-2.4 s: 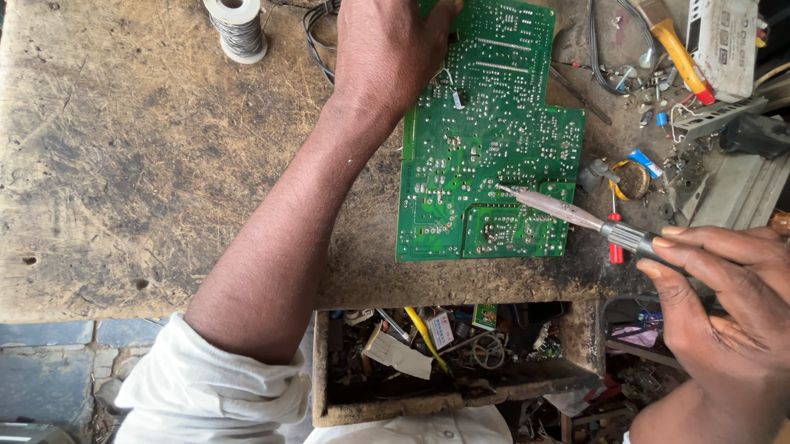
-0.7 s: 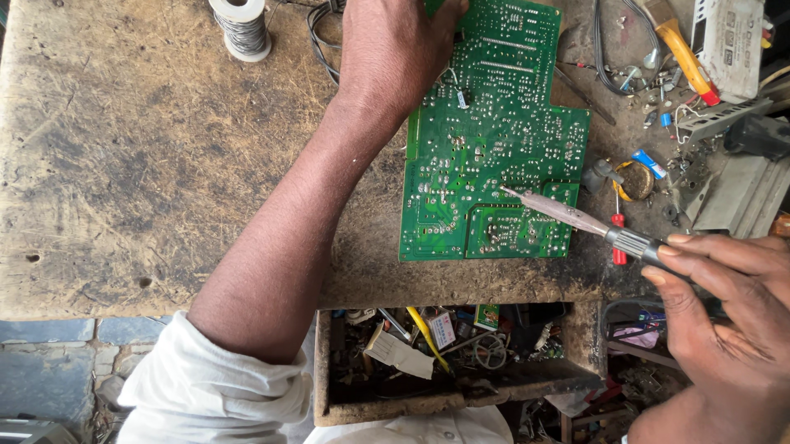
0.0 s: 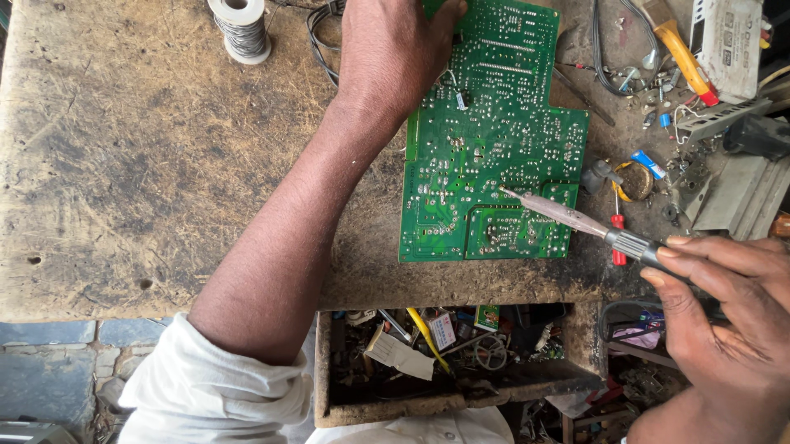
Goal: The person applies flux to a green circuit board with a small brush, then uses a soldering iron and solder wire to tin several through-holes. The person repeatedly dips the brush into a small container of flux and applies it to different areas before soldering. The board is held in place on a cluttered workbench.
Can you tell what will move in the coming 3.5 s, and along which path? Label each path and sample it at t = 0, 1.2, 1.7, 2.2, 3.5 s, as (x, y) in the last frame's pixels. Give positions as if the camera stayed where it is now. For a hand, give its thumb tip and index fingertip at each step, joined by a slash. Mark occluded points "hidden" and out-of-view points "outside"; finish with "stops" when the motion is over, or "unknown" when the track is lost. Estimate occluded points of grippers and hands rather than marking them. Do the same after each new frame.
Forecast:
soldering iron: (623, 241) (622, 241) (662, 243) outside (718, 277)
left hand: (461, 3)/outside (459, 7)/outside (455, 7)/outside (434, 9)/outside unknown
right hand: (647, 266)/(672, 257) (644, 268)/(668, 257) (701, 294)/(716, 281) outside (503, 341)/(507, 334)

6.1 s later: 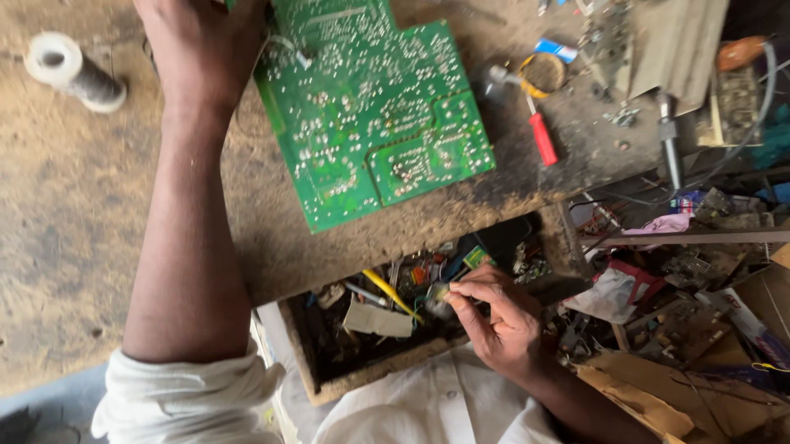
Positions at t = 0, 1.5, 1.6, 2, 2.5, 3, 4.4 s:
short white wire: hidden outside outside outside outside (506, 79) hidden
small white labelled box: (438, 298) (413, 278) stops
right hand: (455, 296)/(460, 287) outside outside outside outside (548, 71)/(572, 65) (477, 300)/(439, 273)

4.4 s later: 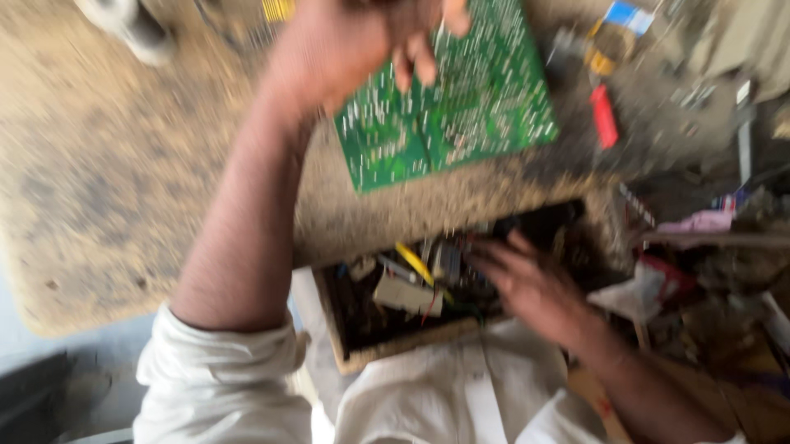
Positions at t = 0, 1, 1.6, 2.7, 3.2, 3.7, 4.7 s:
blue-handled wire cutters: hidden (538, 226) (549, 125) (506, 4) (496, 2) stops
left hand: (441, 5)/outside outside outside outside outside outside outside
right hand: (509, 285)/(472, 255) (559, 215)/(534, 194) (542, 128)/(507, 107) (499, 14)/outside (490, 7)/outside (486, 4)/outside outside

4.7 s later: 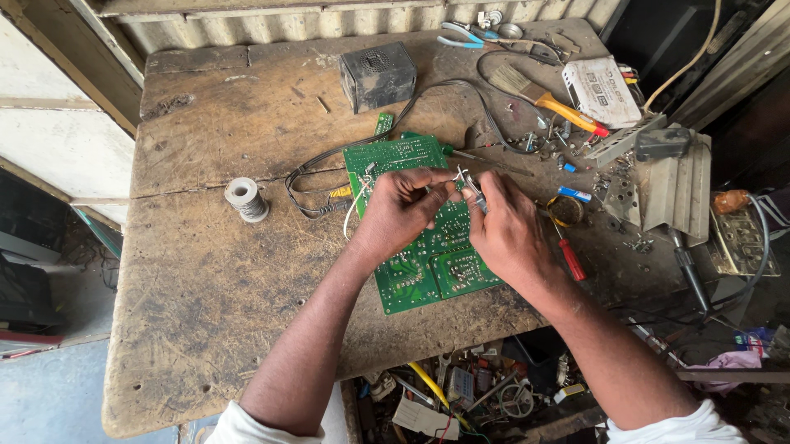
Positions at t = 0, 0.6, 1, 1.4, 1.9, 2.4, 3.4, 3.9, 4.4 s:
short white wire: (457, 178) (449, 180) (448, 184) (447, 188) (448, 178) (463, 184) (453, 193) (463, 197) (469, 206)
blue-handled wire cutters: (478, 197) (481, 198) (477, 203) (479, 203) (546, 207) (546, 214) (483, 332) (449, 398) (449, 398)
small round yellow flux tin: (565, 210) (565, 210) (565, 210) (565, 210) (565, 210) (565, 210) (565, 210) (565, 210) (585, 209)
left hand: (449, 192)/(461, 178) (450, 191)/(455, 182) (467, 203)/(441, 197) (466, 194)/(427, 208) (459, 188)/(446, 182) (464, 191)/(468, 183) (460, 204)/(462, 195) (466, 207)/(470, 194) (473, 217)/(476, 204)
right hand: (467, 193)/(480, 192) (473, 196)/(486, 190) (468, 203)/(484, 196) (473, 195)/(477, 181) (544, 192)/(530, 184) (549, 209)/(540, 189) outside/(440, 431) (576, 236)/(594, 196) (583, 233)/(607, 197)

